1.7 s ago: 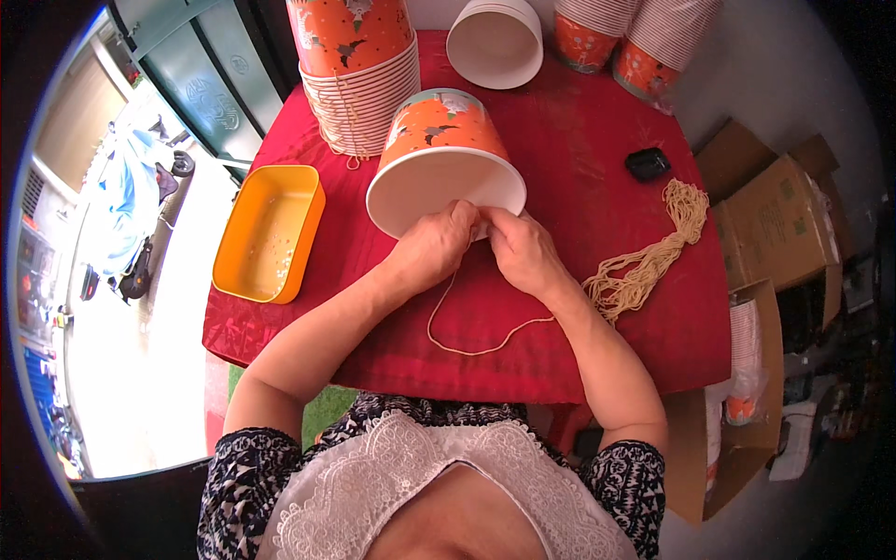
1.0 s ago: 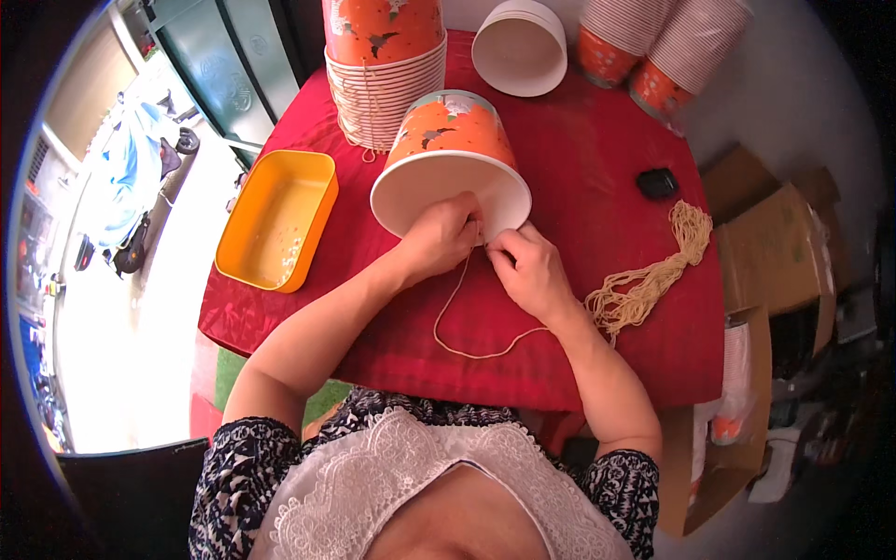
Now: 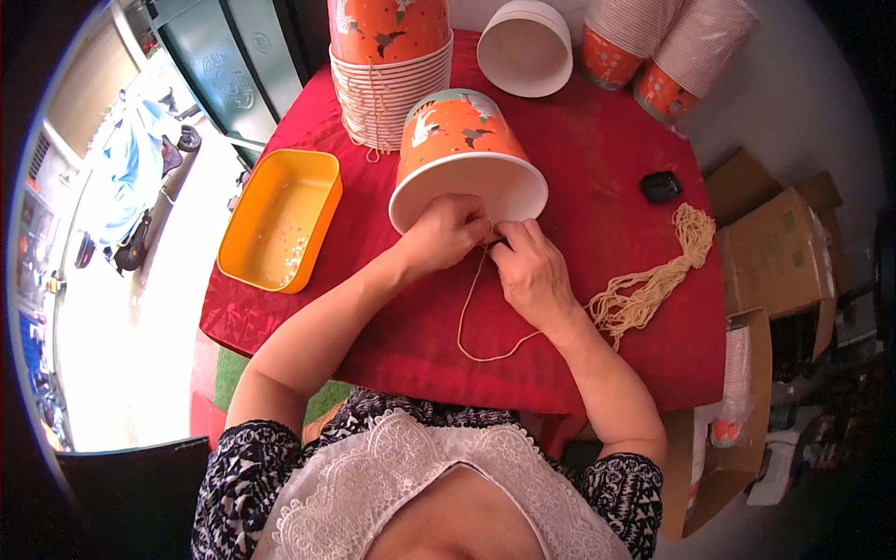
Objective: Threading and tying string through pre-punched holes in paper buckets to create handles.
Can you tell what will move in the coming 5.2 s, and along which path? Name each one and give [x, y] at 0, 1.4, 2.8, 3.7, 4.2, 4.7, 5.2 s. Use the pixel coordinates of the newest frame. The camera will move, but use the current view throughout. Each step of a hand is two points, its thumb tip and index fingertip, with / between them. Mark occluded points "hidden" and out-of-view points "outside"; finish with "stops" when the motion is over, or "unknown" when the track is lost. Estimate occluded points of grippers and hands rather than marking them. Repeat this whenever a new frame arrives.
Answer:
single beige string: [465, 351] [472, 347] [488, 348] stops
left hand: [489, 228]/[483, 234] [482, 241]/[482, 239] [488, 223]/[487, 238] [476, 229]/[481, 227] [471, 243]/[474, 236] stops
right hand: [504, 256]/[505, 255] [507, 254]/[513, 253] [493, 243]/[501, 234] [491, 242]/[497, 239] [492, 242]/[500, 235] [494, 245]/[494, 237] [493, 241]/[494, 241]

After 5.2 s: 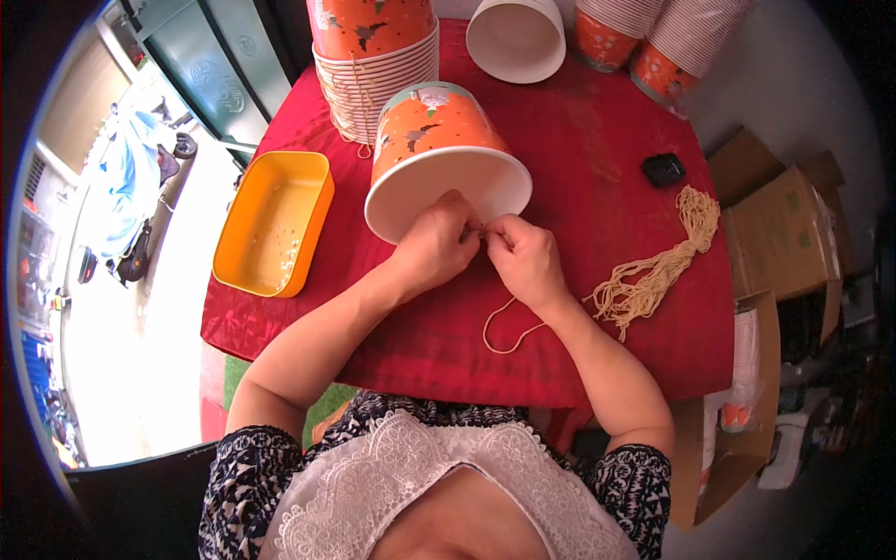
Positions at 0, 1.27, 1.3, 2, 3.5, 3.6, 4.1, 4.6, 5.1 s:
orange patterned paper bucket: [445, 160] [441, 160] [441, 161] [443, 159] [473, 170] [486, 166] [461, 191] [422, 237] [422, 237]
single beige string: [487, 344] [487, 344] [486, 345] [488, 344] [625, 212] [651, 198] [591, 243] [562, 238] [546, 250]
left hand: [471, 235]/[471, 228] [466, 224]/[464, 227] [467, 223]/[463, 227] [473, 224]/[466, 227] [456, 239]/[422, 101] [469, 240]/[415, 98] [465, 271]/[357, 164] [402, 315]/[339, 263] [495, 320]/[490, 321]
right hand: [490, 233]/[491, 232] [502, 240]/[505, 241] [503, 240]/[506, 242] [504, 217]/[511, 228] [701, 257]/[675, 240] [735, 287]/[699, 251] [714, 310]/[675, 247] [707, 301]/[674, 255] [705, 318]/[654, 276]

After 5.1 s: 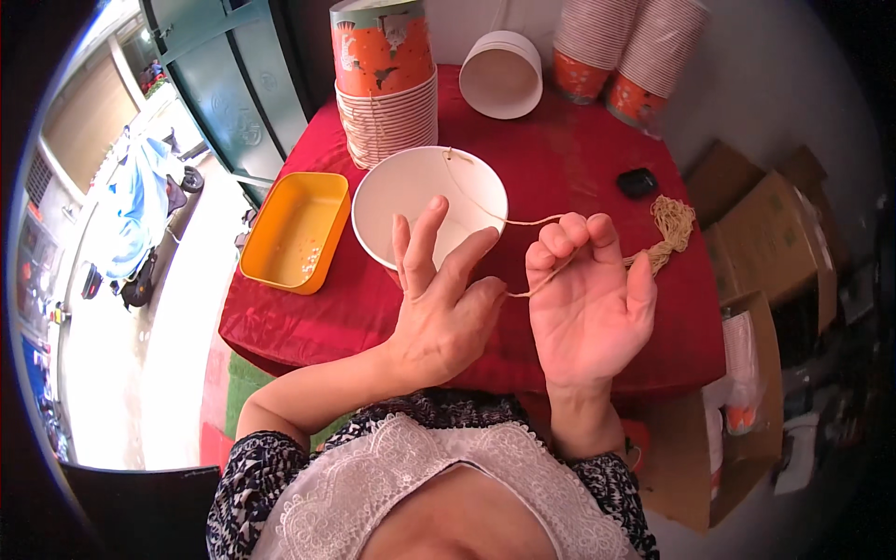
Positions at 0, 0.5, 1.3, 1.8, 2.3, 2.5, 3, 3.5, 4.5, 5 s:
single beige string: [521, 223] [506, 208] [558, 220] [511, 203] stops
left hand: [489, 295]/[484, 292] [477, 304]/[471, 294] [382, 258]/[385, 248] [423, 277]/[432, 266] [430, 243]/[445, 234] [443, 263]/[462, 240] [483, 268]/[462, 267] [476, 263]/[466, 260] [453, 241]/[466, 237] [459, 259]/[473, 256]
right hand: [653, 255]/[599, 221] [510, 304]/[508, 275] [688, 213]/[675, 192] [522, 276]/[529, 274] [493, 286]/[497, 292] [491, 290]/[496, 289] [486, 284]/[492, 277] [488, 278]/[492, 269] [482, 287]/[491, 286] [479, 271]/[486, 278]

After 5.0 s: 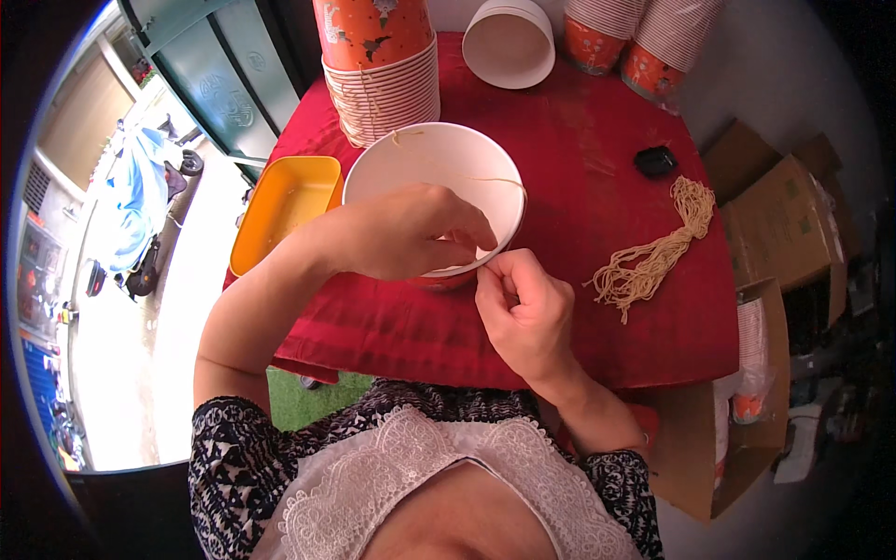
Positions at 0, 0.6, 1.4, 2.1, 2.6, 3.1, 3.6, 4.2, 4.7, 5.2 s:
orange patterned paper bucket: [435, 203] [432, 204] [440, 197] [438, 196] [446, 195] [445, 194] [447, 194] [457, 128] [484, 160] [485, 158]
single beige string: [524, 189] [520, 187] [516, 170] [500, 180] [495, 185] [498, 207] [502, 200] [489, 147] [479, 178] [480, 181]
left hand: [464, 256]/[480, 251] [451, 241]/[447, 235] [455, 205]/[450, 212] [465, 219]/[463, 212] [474, 240]/[472, 234] [461, 231]/[462, 222] [450, 214]/[452, 204] [477, 196]/[466, 189] [477, 224]/[470, 218] [484, 215]/[481, 217]
right hand: [487, 268]/[495, 277] [525, 266]/[525, 220] [505, 245]/[502, 228] [486, 224]/[491, 229] [485, 220]/[491, 230] [507, 229]/[512, 207] [508, 247]/[512, 226] [509, 193]/[517, 186] [510, 238]/[507, 231] [512, 243]/[504, 217]

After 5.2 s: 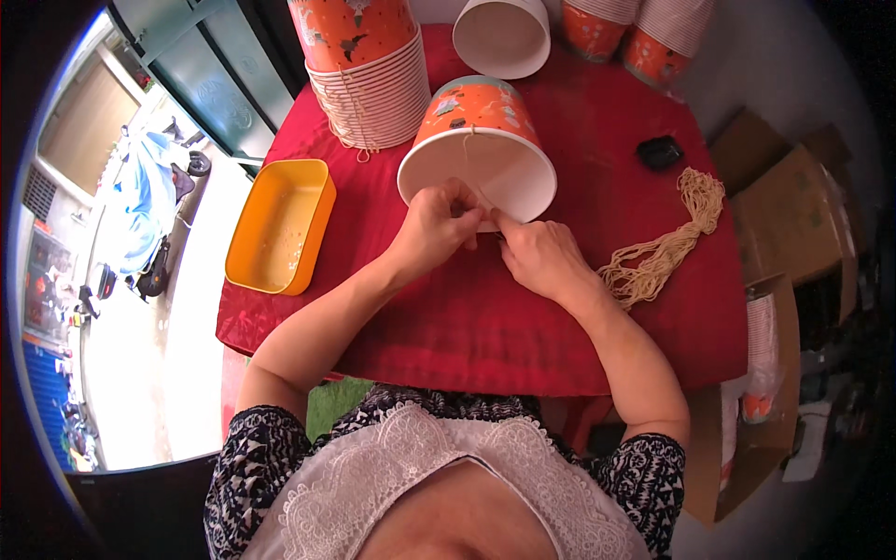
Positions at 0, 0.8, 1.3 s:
orange patterned paper bucket: [476, 154] [455, 168] [440, 170]
single beige string: [473, 178] [443, 201] [421, 208]
left hand: [477, 213]/[475, 215] [468, 234]/[468, 232] [468, 245]/[470, 242]
right hand: [508, 241]/[499, 214] [516, 257]/[512, 245] [502, 256]/[499, 247]

